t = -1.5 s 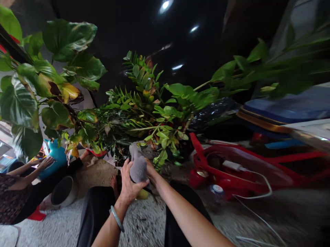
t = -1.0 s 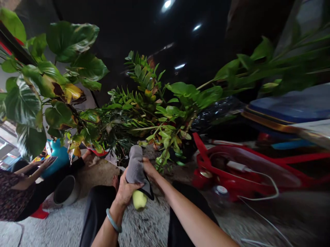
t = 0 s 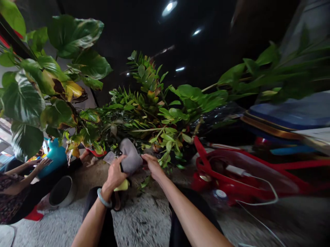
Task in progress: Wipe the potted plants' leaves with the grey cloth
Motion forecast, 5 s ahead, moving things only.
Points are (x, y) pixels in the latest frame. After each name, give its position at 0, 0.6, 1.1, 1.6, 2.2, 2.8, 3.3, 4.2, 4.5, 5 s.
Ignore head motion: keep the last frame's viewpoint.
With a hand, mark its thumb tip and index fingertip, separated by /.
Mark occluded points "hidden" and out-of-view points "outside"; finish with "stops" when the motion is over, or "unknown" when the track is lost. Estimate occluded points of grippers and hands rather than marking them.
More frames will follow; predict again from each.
grey and yellow cloth: (130, 160) (135, 171) (129, 157) (130, 150) (133, 162) (120, 169) (119, 166) (130, 154) (130, 169) (132, 164)
left hand: (127, 176)/(127, 158) (133, 183)/(133, 164) (125, 171)/(126, 152) (126, 166)/(127, 147) (128, 174)/(131, 155) (118, 180)/(114, 163) (120, 178)/(117, 161) (129, 172)/(124, 151) (126, 182)/(126, 164) (129, 177)/(127, 159)

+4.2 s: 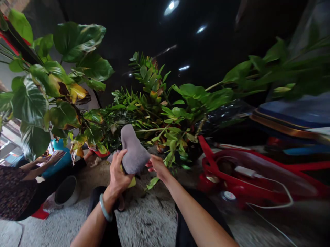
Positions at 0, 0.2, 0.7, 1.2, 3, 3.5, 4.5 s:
grey and yellow cloth: (134, 154) (133, 169) (136, 164) (134, 154) (134, 165) (133, 166) (118, 159)
left hand: (132, 171)/(127, 151) (130, 182)/(130, 163) (133, 177)/(130, 159) (134, 170)/(131, 153) (119, 173)/(127, 157) (120, 172)/(128, 158) (118, 172)/(114, 158)

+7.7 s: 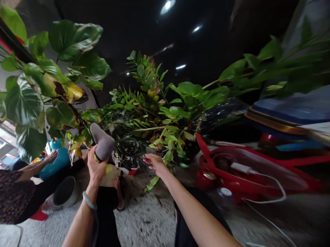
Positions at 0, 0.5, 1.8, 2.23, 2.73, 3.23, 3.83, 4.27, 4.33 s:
grey and yellow cloth: (103, 145) (106, 158) (129, 150) (139, 177) (139, 165) (141, 171) (144, 178) hidden hidden
left hand: (106, 157)/(100, 146) (109, 168)/(100, 156) (125, 165)/(122, 148) (131, 190)/(132, 171) (136, 177)/(133, 159) unknown

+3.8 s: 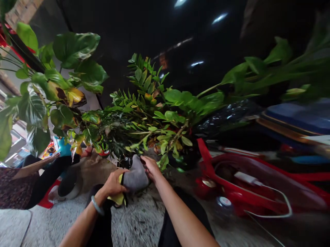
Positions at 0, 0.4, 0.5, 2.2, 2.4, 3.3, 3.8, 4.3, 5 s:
grey and yellow cloth: (135, 177) hidden hidden (123, 150) (126, 164) (128, 178) (131, 169) (129, 161) (124, 147)
right hand: (140, 156)/(140, 158) (141, 155)/(141, 157) (141, 156)/(141, 157) (139, 156)/(138, 157) (140, 155)/(139, 157) (142, 157)/(141, 157) (121, 177)/(124, 176) unknown

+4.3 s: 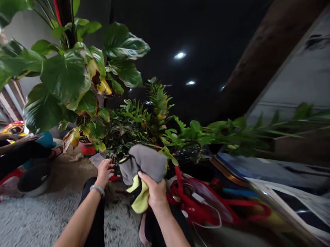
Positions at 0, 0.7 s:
grey and yellow cloth: (138, 165) (145, 152)

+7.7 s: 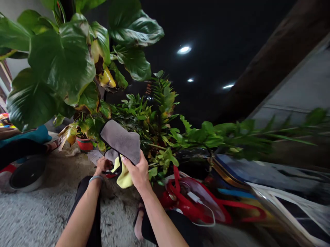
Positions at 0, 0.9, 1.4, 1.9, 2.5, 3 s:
grey and yellow cloth: (121, 148) (125, 168) (127, 181) (124, 186) (152, 203) (139, 193)
left hand: (111, 156)/(109, 158) (111, 157)/(108, 159) (110, 157)/(108, 159) (107, 158)/(104, 159) outside/(149, 187) (150, 219)/(139, 186)
right hand: (124, 158)/(128, 151) (129, 168)/(134, 162) (130, 176)/(134, 173) (126, 188)/(128, 183) (155, 221)/(157, 202) (140, 216)/(138, 190)

